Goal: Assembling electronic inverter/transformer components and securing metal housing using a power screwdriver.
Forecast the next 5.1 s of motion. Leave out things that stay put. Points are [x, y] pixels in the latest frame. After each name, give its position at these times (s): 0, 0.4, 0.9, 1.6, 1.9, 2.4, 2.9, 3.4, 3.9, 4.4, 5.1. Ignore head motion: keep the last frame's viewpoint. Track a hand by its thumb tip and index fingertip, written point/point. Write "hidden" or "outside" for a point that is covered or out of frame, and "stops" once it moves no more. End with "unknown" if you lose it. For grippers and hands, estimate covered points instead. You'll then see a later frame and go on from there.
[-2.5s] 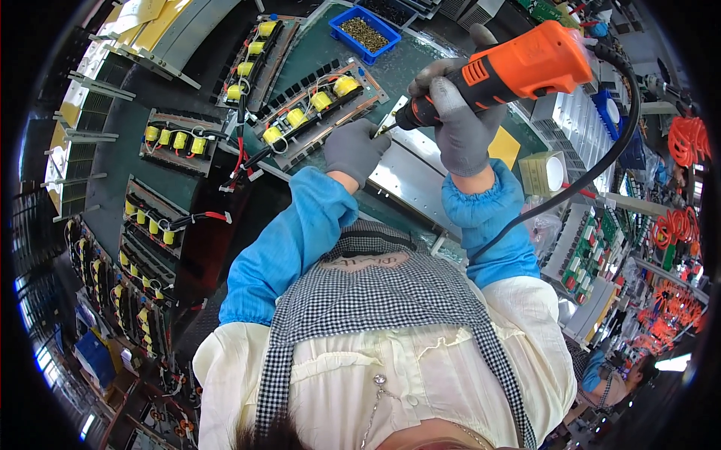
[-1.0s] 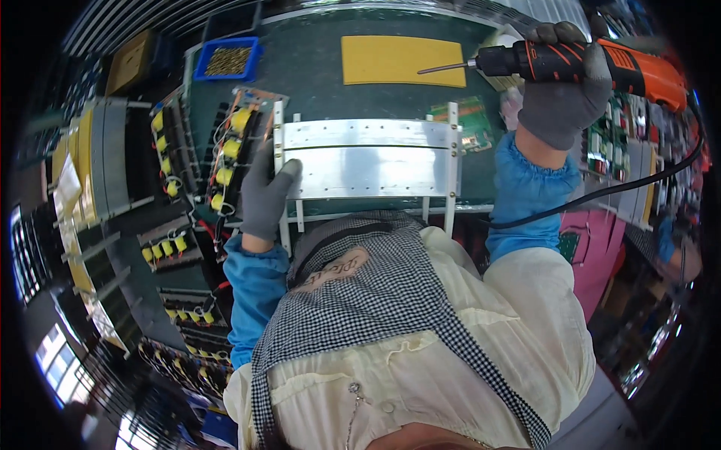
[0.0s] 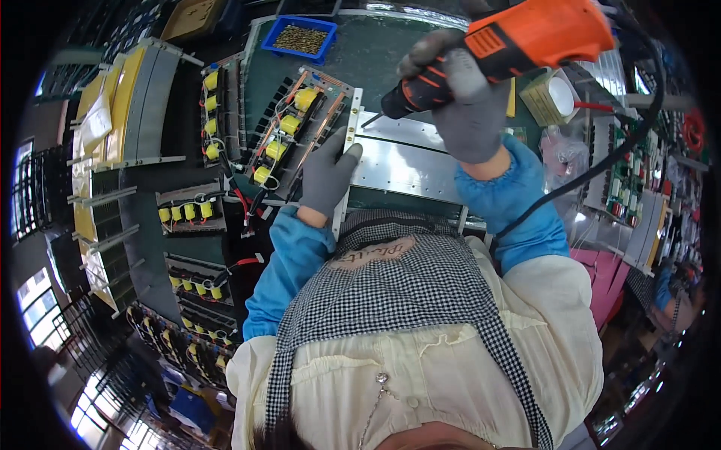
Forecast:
orange electric screwdriver: [496, 54] [428, 43] [299, 56] [333, 32] [338, 35] [304, 62] [309, 42] [327, 39] [401, 44] [320, 46] [411, 25]
left hand: [356, 150]/[345, 131] [361, 143]/[350, 128] [361, 141]/[355, 126] [362, 139]/[354, 126] [361, 139]/[353, 126] [362, 139]/[355, 126] [357, 139]/[347, 127] [357, 141]/[346, 129] [359, 139]/[349, 127] [357, 138]/[346, 125] [349, 192]/[345, 175]
right hand: [460, 59]/[439, 27] [363, 100]/[355, 8] [291, 112]/[275, 12] [289, 75]/[290, 39] [290, 75]/[298, 28] [332, 68]/[278, 22] [267, 116]/[278, 48] [281, 91]/[286, 33] [345, 80]/[338, 18] [280, 105]/[273, 47] [367, 34]/[358, 21]

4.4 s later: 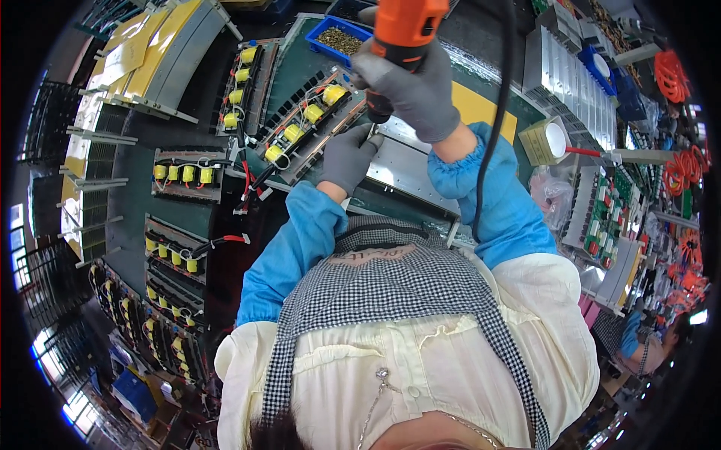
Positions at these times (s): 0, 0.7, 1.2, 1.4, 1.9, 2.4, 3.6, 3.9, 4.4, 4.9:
orange electric screwdriver: [400, 39] [470, 46] [481, 45] [476, 43] [413, 23] [484, 64] [388, 87] [498, 101] [520, 285] [549, 213]
aluminum heatsink housing with legs: [410, 169] [415, 162] [418, 162] [419, 162] [419, 168] [424, 169] [409, 175] [413, 169] [430, 164] [413, 163]
left hand: [377, 138]/[368, 126] [360, 184]/[357, 169] [357, 179]/[357, 169] [357, 177]/[357, 169] [359, 183]/[357, 166] [369, 176]/[362, 165] [369, 178]/[361, 161] [365, 178]/[359, 160] [371, 126]/[365, 121] [380, 104]/[372, 105]
right hand: [356, 70]/[359, 27] [438, 42]/[430, 32] [450, 44]/[447, 17] [448, 43]/[440, 27] [380, 24]/outside [478, 66]/[439, 55] [340, 135]/[327, 81] [421, 154]/[420, 69] [514, 272]/[517, 258] [517, 191]/[515, 178]

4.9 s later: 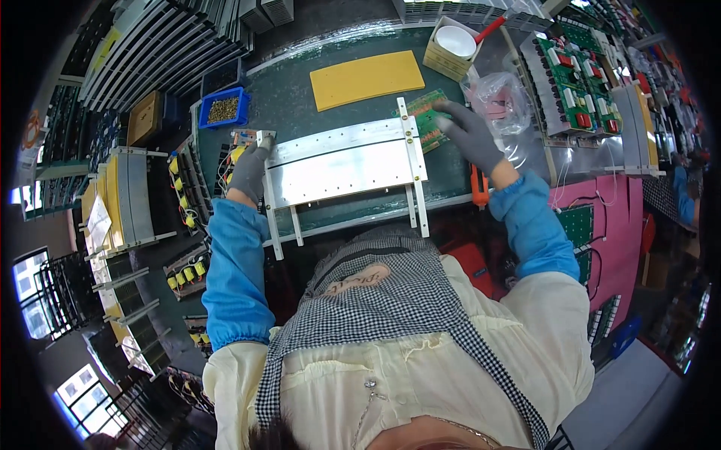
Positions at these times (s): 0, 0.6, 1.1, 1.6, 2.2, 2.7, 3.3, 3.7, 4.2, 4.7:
aluminum heatsink housing with legs: [341, 160] [337, 156] [340, 149] [339, 152] [341, 181] [341, 165] [329, 144] stops
left hand: [269, 139]/[272, 140] [245, 137]/[262, 138] [264, 143]/[271, 140] [257, 137]/[284, 142] [251, 199]/[258, 179] [289, 221]/[264, 192] [240, 220]/[233, 172] [219, 225]/[222, 202] [99, 211]/[90, 224] [84, 212]/[86, 216]
right hand: [439, 121]/[434, 109] [405, 105]/[400, 99] [396, 94]/[403, 84] [399, 109]/[383, 120] [414, 179]/[414, 139] [405, 159]/[390, 142] [409, 84]/[404, 47] [397, 89]/[380, 50] [415, 35]/outside [268, 88]/[227, 52]

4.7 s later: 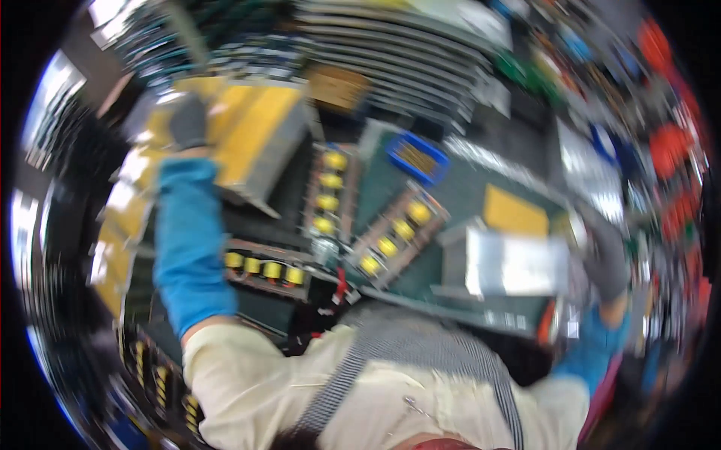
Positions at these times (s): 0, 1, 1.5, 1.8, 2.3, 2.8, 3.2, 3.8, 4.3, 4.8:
yellow insulation sheet: [197, 112] [624, 264] [560, 220] [515, 255] [519, 262] [514, 262] [524, 262] [563, 226] [516, 261] [510, 264]
left hand: [196, 98]/[194, 104] [606, 286]/[621, 280] [526, 211]/[525, 189] [456, 221]/[446, 217] [484, 256]/[467, 227] [480, 259]/[462, 231] [476, 256]/[471, 229] [510, 227]/[502, 193] [467, 268]/[454, 226] [469, 244]/[451, 219]
right hand: [575, 244]/[579, 207] [652, 277]/[637, 225] [561, 269]/[601, 216] [536, 292]/[531, 240] [535, 301]/[528, 247] [532, 299]/[523, 249] [540, 296]/[532, 253] [555, 253]/[578, 218] [533, 297]/[520, 251] [529, 300]/[518, 254]

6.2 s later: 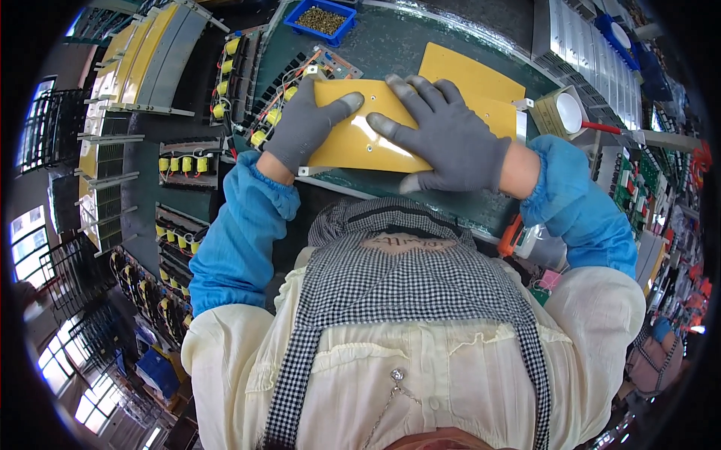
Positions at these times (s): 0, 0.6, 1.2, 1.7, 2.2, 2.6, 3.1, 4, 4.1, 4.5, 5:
aluminum heatsink housing with legs: [394, 173] [394, 173] [394, 173] [394, 173] [394, 173] [394, 173] [394, 173] [415, 173] [417, 173] [420, 170] [424, 167]
left hand: [357, 102]/[328, 86] [353, 97]/[340, 86] [353, 99]/[342, 90] [335, 94]/[325, 88] [341, 98]/[326, 95] [366, 117]/[329, 78] [342, 145]/[315, 76] [339, 168]/[310, 115] [339, 167]/[310, 116] [347, 164]/[322, 107] [350, 160]/[325, 99]
right hand: [402, 182]/[375, 113] [402, 178]/[376, 113] [403, 175]/[379, 105] [407, 175]/[385, 98] [409, 185]/[385, 102] [411, 191]/[386, 105] [416, 179]/[389, 103] [482, 181]/[481, 74] [505, 183]/[520, 93] [506, 178]/[516, 135] [491, 182]/[518, 146]

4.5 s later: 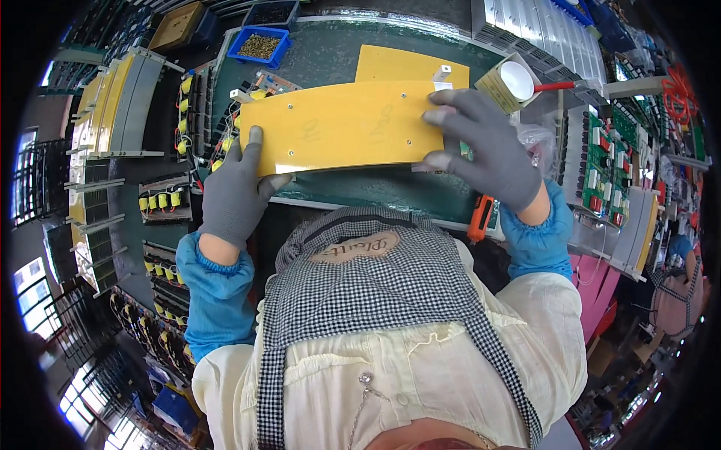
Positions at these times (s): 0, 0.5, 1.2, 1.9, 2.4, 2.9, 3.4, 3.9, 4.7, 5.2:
aluminum heatsink housing with legs: [351, 168] [358, 164] [380, 152] [379, 153] [373, 166] stops
yellow insulation sheet: [341, 126] [346, 123] [340, 122] [314, 134] [336, 130] stops
silver pneumatic screwdriver: hidden hidden hidden hidden hidden [601, 78] hidden hidden [465, 16] [463, 13]
left hand: [283, 176]/[252, 128] [286, 172]/[253, 121] [277, 183]/[245, 130] [258, 190]/[234, 149] [242, 97]/[209, 44] unknown
right hand: [434, 155]/[436, 109] [425, 164]/[445, 120] [496, 136]/[528, 93] unknown

